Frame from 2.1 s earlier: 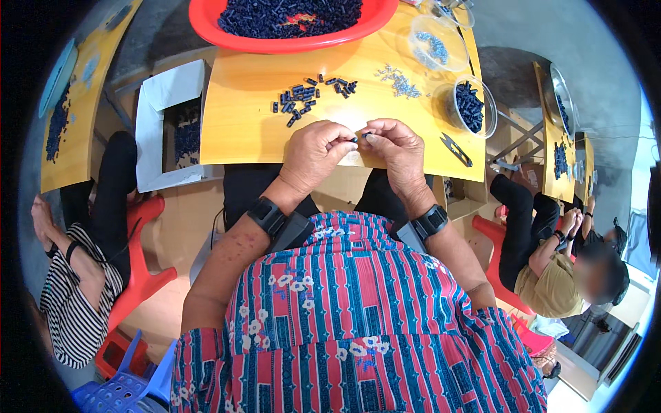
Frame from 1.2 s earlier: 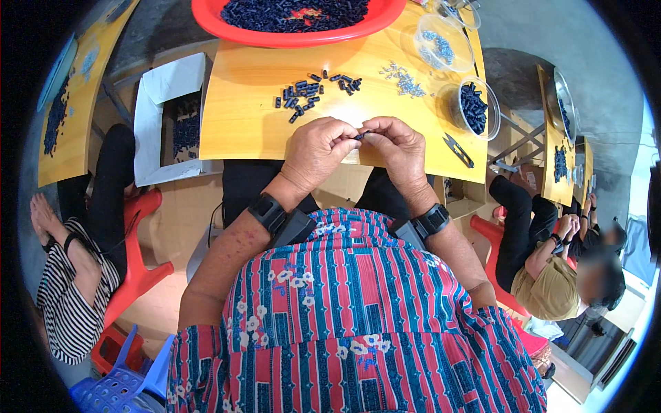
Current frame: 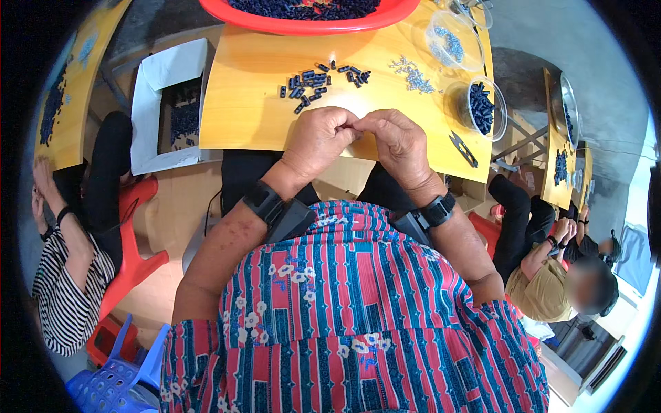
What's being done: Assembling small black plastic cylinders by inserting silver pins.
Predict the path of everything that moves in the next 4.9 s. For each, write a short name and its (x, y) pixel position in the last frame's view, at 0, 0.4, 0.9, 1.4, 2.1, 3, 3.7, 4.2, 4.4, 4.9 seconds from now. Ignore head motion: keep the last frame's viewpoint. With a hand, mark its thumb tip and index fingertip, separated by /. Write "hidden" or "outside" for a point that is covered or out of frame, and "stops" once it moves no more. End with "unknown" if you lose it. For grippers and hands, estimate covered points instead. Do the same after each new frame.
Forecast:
right hand: (376, 135)/(360, 123) (372, 132)/(361, 123) (373, 129)/(369, 115) (365, 131)/(362, 116) (364, 124)/(355, 126) (370, 126)/(370, 130) (369, 132)/(369, 123) (368, 131)/(369, 121) stops

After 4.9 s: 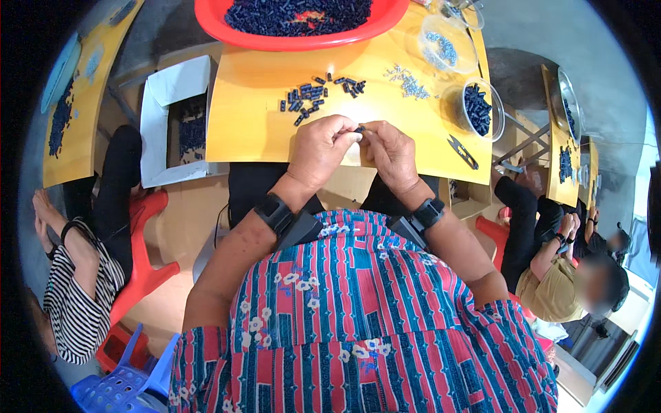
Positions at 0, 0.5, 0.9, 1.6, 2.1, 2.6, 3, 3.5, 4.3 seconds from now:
left hand: (356, 137)/(352, 130) (359, 141)/(358, 136) (358, 139)/(355, 134) (355, 138)/(352, 136) (369, 155)/(365, 149) (367, 152)/(366, 136) (370, 164)/(370, 153) (363, 169)/(364, 151) (368, 170)/(366, 151)
right hand: (365, 136)/(363, 128) (374, 125)/(366, 119) (369, 128)/(362, 126) (369, 129)/(356, 124) (374, 107)/(368, 90) (334, 146)/(333, 115) (348, 131)/(342, 120) (335, 137)/(332, 126) (329, 161)/(332, 131)

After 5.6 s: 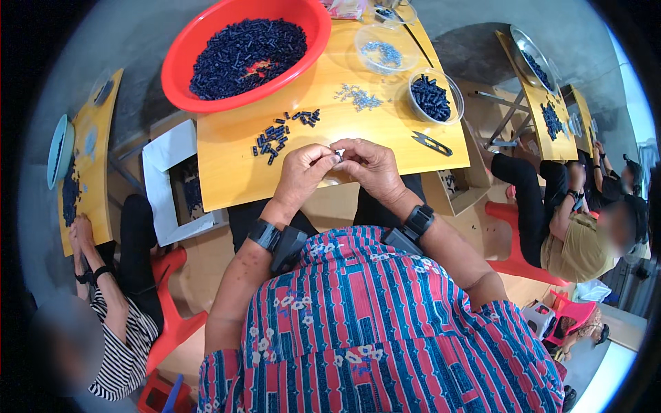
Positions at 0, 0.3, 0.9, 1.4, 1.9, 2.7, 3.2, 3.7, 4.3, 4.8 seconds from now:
small black plastic cylinder: hidden hidden hidden hidden hidden (309, 127) (309, 139) (320, 151) (318, 155) (315, 158)
left hand: (334, 158)/(335, 161) (336, 159)/(336, 160) (334, 161)/(332, 166) (338, 170)/(341, 167) (330, 175)/(321, 177) (334, 180)/(327, 180) (332, 176)/(324, 177) (320, 163)/(311, 152) (319, 161)/(312, 157) (318, 162)/(312, 158)
right hand: (337, 166)/(334, 147) (337, 168)/(336, 147) (339, 168)/(337, 151) (443, 100)/(448, 83) (341, 128)/(336, 121) (313, 133)/(315, 126) (316, 141)/(314, 134) (327, 152)/(326, 144) (324, 158)/(324, 153) (327, 159)/(328, 155)

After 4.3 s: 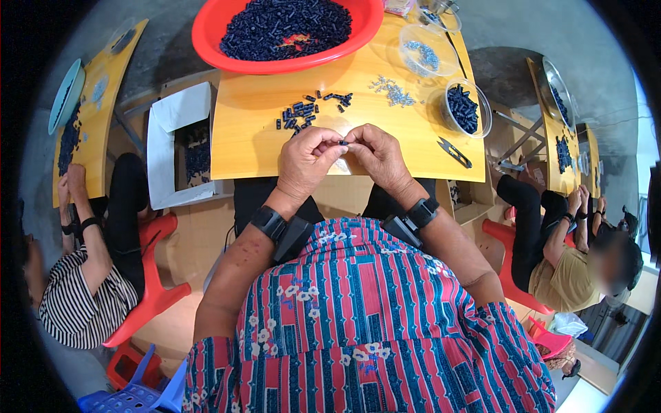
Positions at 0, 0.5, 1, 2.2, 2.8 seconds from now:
tiny silver pin: hidden hidden (405, 106) (390, 129) (378, 137)
right hand: (348, 146)/(349, 142) (351, 148)/(352, 144) (411, 117)/(411, 110) (396, 133)/(394, 131) (380, 140)/(379, 140)

